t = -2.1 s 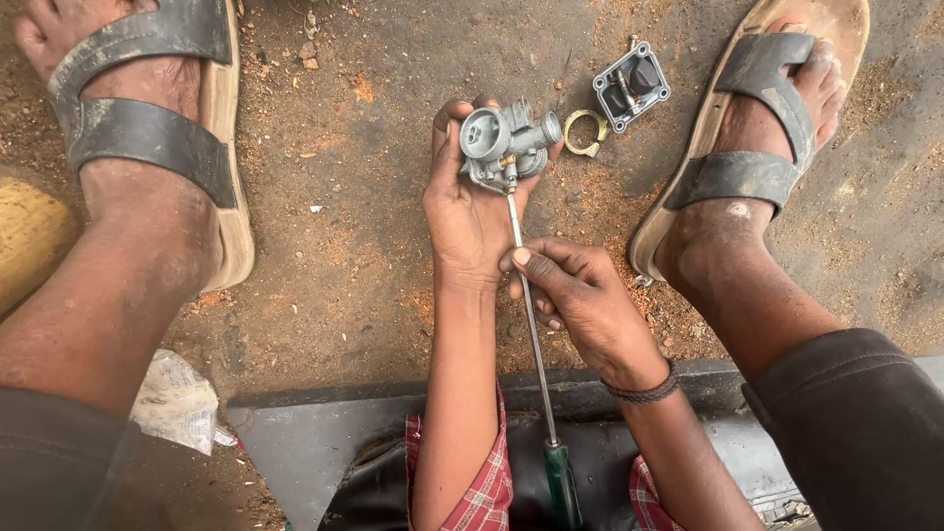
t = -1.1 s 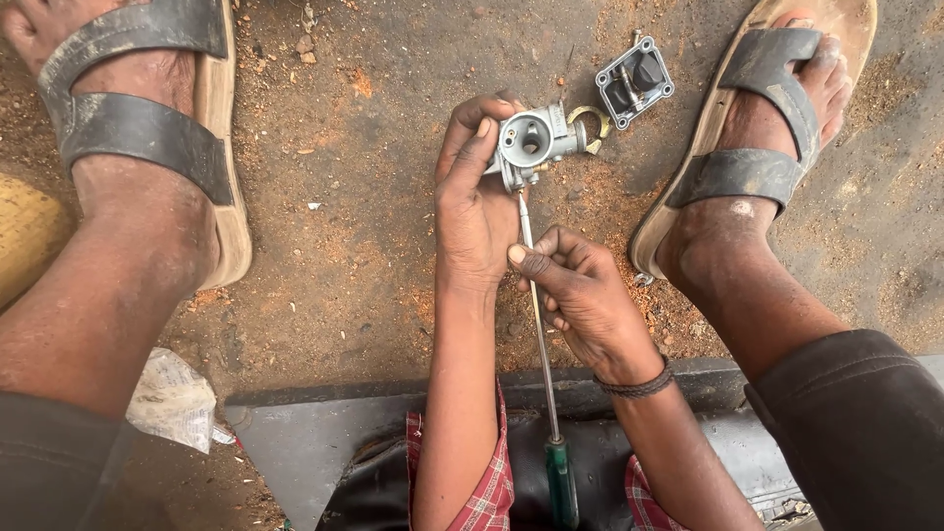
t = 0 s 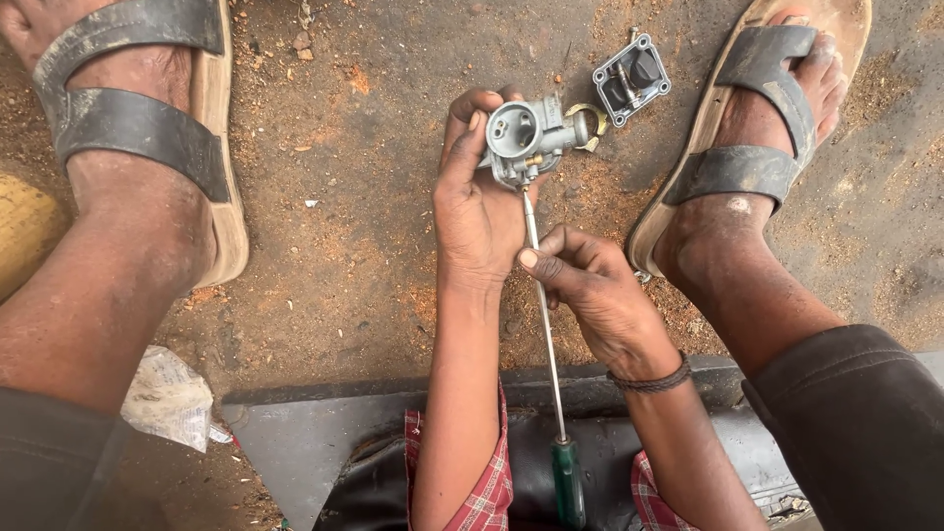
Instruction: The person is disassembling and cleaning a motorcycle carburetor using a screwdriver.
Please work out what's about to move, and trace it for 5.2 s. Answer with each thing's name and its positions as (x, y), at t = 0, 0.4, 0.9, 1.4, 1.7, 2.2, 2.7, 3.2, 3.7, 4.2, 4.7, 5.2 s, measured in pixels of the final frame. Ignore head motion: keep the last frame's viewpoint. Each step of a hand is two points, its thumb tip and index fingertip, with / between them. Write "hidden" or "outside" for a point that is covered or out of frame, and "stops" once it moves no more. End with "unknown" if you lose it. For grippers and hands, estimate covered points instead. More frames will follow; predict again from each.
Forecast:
grey metal carburetor body: (525, 139) (519, 141) (519, 144) (513, 142) (515, 142) (527, 145) (527, 144) (524, 145) (514, 142) (560, 136) (567, 132) (573, 132)
long green-handled screwdriver: (552, 354) (550, 355) (550, 355) (552, 361) (554, 356) (555, 358) (558, 358) (559, 358) (557, 360) (530, 336) hidden hidden
small brass needle screw: (524, 183) (519, 183) (523, 186) (519, 184) (521, 181) (527, 183) (528, 184) (525, 186) (517, 182) (555, 185) (558, 185) (565, 188)
left hand: (477, 123)/(489, 104) (470, 126)/(482, 107) (473, 128)/(486, 110) (457, 128)/(470, 109) (460, 127)/(474, 108) (477, 132)/(491, 114) (478, 133)/(491, 112) (475, 133)/(489, 117) (467, 131)/(475, 110) (526, 134)/(537, 123) (537, 131)/(547, 119) (545, 135)/(554, 122)
right hand: (529, 258)/(533, 265) (528, 256)/(519, 263) (529, 252)/(538, 265) (528, 255)/(517, 272) (534, 249)/(533, 265) (538, 248)/(530, 261) (547, 251)/(529, 260) (542, 254)/(522, 283) (523, 264)/(543, 289) (563, 195)/(566, 189) (562, 194)/(556, 190) (567, 195)/(575, 181)

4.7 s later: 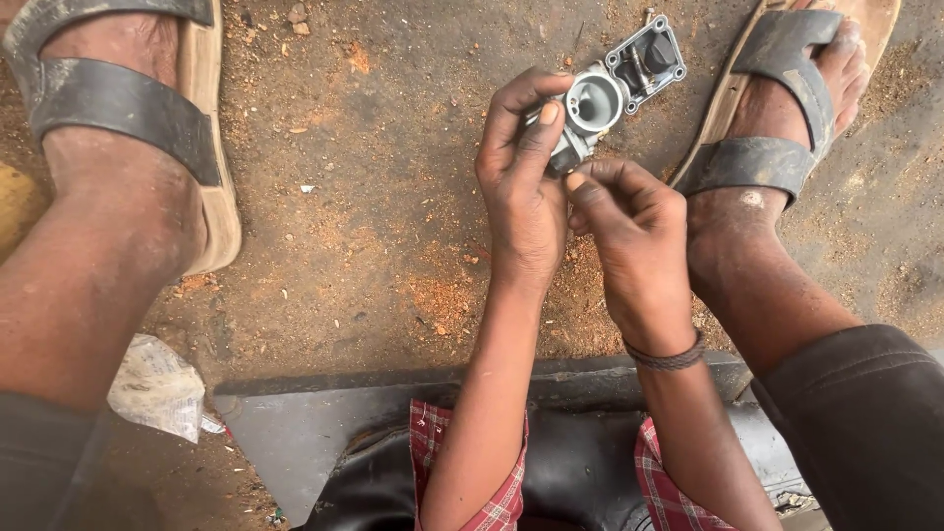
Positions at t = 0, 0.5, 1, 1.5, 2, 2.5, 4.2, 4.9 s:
grey metal carburetor body: (584, 115) (590, 115) (609, 125) (600, 123) (542, 105) (540, 105) hidden (612, 135)
small brass needle screw: (571, 173) (578, 176) (584, 168) (591, 160) (598, 152) (657, 44) stops
left hand: (552, 114)/(563, 101) (560, 118)/(570, 104) (586, 121)/(603, 115) (570, 122)/(585, 114) (505, 107)/(506, 80) (513, 108)/(501, 62) unknown
right hand: (575, 183)/(568, 178) (580, 183)/(589, 168) (589, 182)/(586, 182) (581, 184)/(576, 182) (610, 174)/(602, 166) (670, 94)/(649, 88) unknown

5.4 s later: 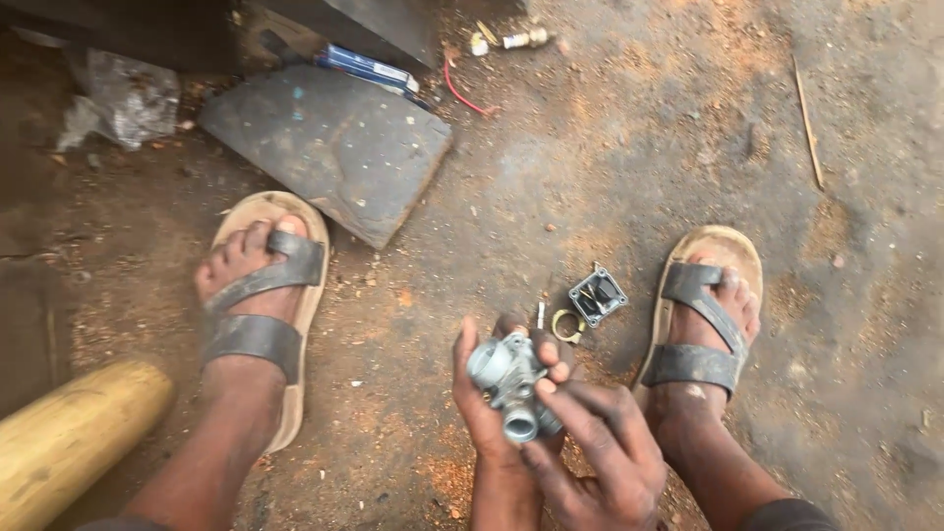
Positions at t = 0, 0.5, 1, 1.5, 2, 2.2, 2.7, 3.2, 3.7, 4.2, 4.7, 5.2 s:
grey metal carburetor body: (512, 383) (525, 363) (552, 338) (540, 336) (548, 334) (555, 338) (526, 353) (478, 338) (441, 297) (450, 292) (447, 288) (456, 283)
long green-handled screwdriver: (541, 314) (541, 314) (541, 314) (541, 314) (541, 314) (541, 314) (541, 314) (541, 314) (541, 428) (537, 445) (542, 442) (557, 428)
left hand: (463, 322)/(514, 331) (463, 321)/(504, 322) (491, 303)/(519, 313) (480, 302)/(507, 312) (499, 297)/(512, 312) (512, 299)/(519, 313) (481, 304)/(502, 311) (433, 306)/(458, 300) (398, 301)/(407, 281) (431, 286)/(421, 277) (406, 289)/(423, 269) (421, 285)/(432, 259)
right hand: (527, 434)/(552, 383) (544, 420)/(565, 383) (573, 382)/(577, 356) (563, 376)/(565, 357) (553, 400)/(547, 371) (562, 395)/(550, 371) (534, 423)/(560, 378) (529, 448)/(553, 396) (564, 471)/(556, 413) (555, 495)/(552, 445) (559, 488)/(551, 434) (577, 450)/(556, 424)

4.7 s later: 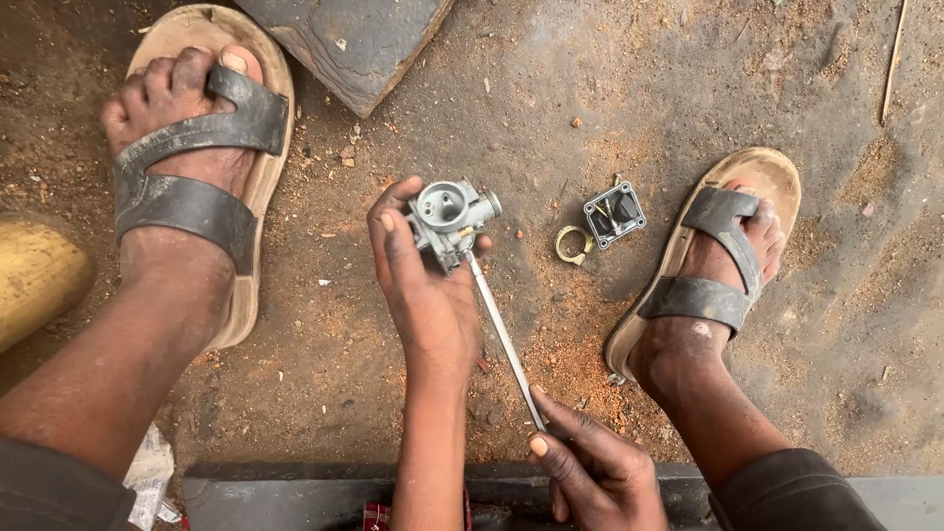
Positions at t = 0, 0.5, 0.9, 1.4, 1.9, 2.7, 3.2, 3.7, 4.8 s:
grey metal carburetor body: (448, 221) (461, 215) (444, 223) (429, 231) (433, 225) (428, 228) (425, 229) (422, 231) (458, 221)
long green-handled screwdriver: (533, 410) (548, 399) (522, 411) (507, 417) (504, 413) (498, 412) (497, 408) (490, 409) (488, 388)
small metal adjustment screw: (468, 251) (478, 246) (463, 254) (450, 262) (448, 262) (448, 261) (447, 261) (443, 265) hidden
left hand: (393, 215)/(418, 188) (415, 212)/(432, 175) (371, 224)/(415, 187) (341, 243)/(391, 200) (344, 233)/(398, 193) (342, 236)/(394, 199) (339, 237)/(389, 201) (338, 236)/(391, 201) (392, 212)/(439, 196)
right hand: (539, 453)/(537, 393) (568, 419)/(544, 383) (536, 446)/(527, 394) (526, 453)/(516, 394) (526, 455)/(517, 396) (525, 452)/(519, 397) (528, 454)/(517, 399) (524, 450)/(515, 401) (520, 421)/(479, 405)

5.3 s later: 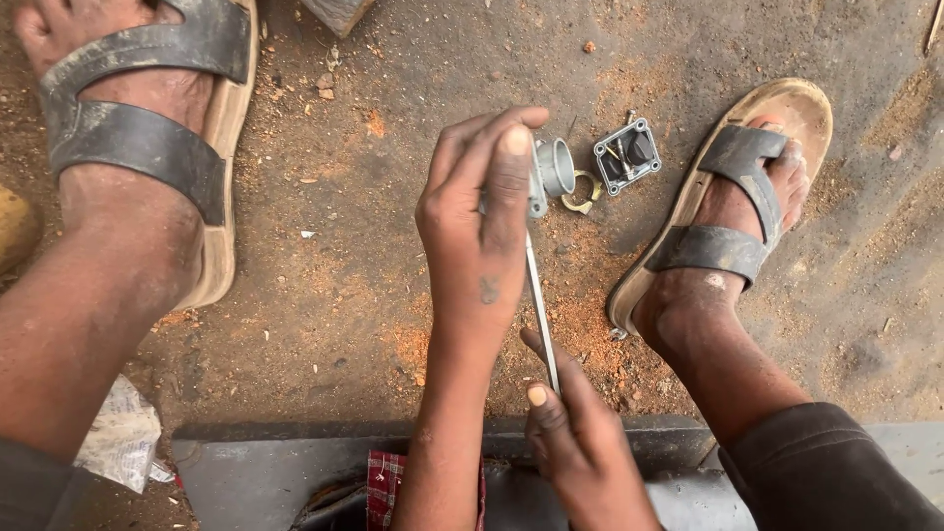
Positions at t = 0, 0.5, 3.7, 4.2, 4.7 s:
grey metal carburetor body: (543, 174) (541, 182) (429, 156) (436, 152) (439, 144)
long green-handled screwdriver: (550, 369) (576, 415) hidden hidden (552, 364)
left hand: (519, 140)/(543, 129) (512, 154)/(546, 148) (424, 144)/(398, 135) (424, 141)/(392, 132) (450, 128)/(415, 115)
right hand: (534, 395)/(534, 339) (577, 451)/(554, 417) unknown

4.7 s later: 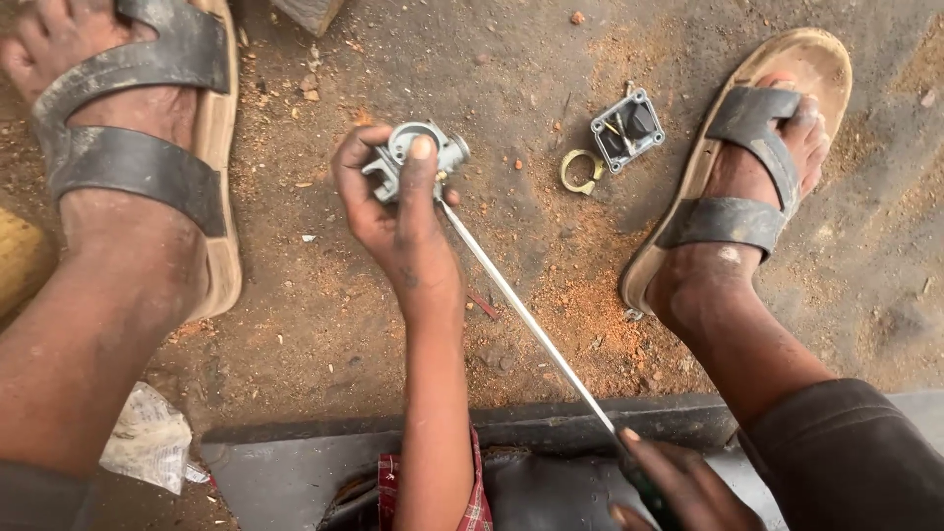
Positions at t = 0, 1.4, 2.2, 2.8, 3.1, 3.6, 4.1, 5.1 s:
grey metal carburetor body: (415, 161) (456, 172) (474, 178) (485, 182) (492, 180) (503, 182) (502, 189) (532, 195)
long green-handled screwdriver: (561, 361) (555, 372) (554, 375) (549, 376) (558, 376) (550, 384) (520, 332) (520, 332)
small metal adjustment screw: (441, 201) (470, 211) (485, 219) (494, 222) (502, 224) (515, 228) (524, 233) (538, 243)
left hand: (422, 144)/(388, 132) (466, 162)/(444, 145) (474, 183)/(447, 154) (492, 185)/(466, 158) (504, 188)/(476, 160) (512, 192)/(490, 169) (460, 180)/(476, 180) (495, 179)/(522, 185)
right hand: outside/(632, 491) (608, 452)/(593, 410) (579, 411)/(546, 398) (566, 412)/(541, 396) (541, 409)/(556, 393) (540, 409)/(544, 399) (554, 289)/(550, 272) (548, 259)/(543, 250)

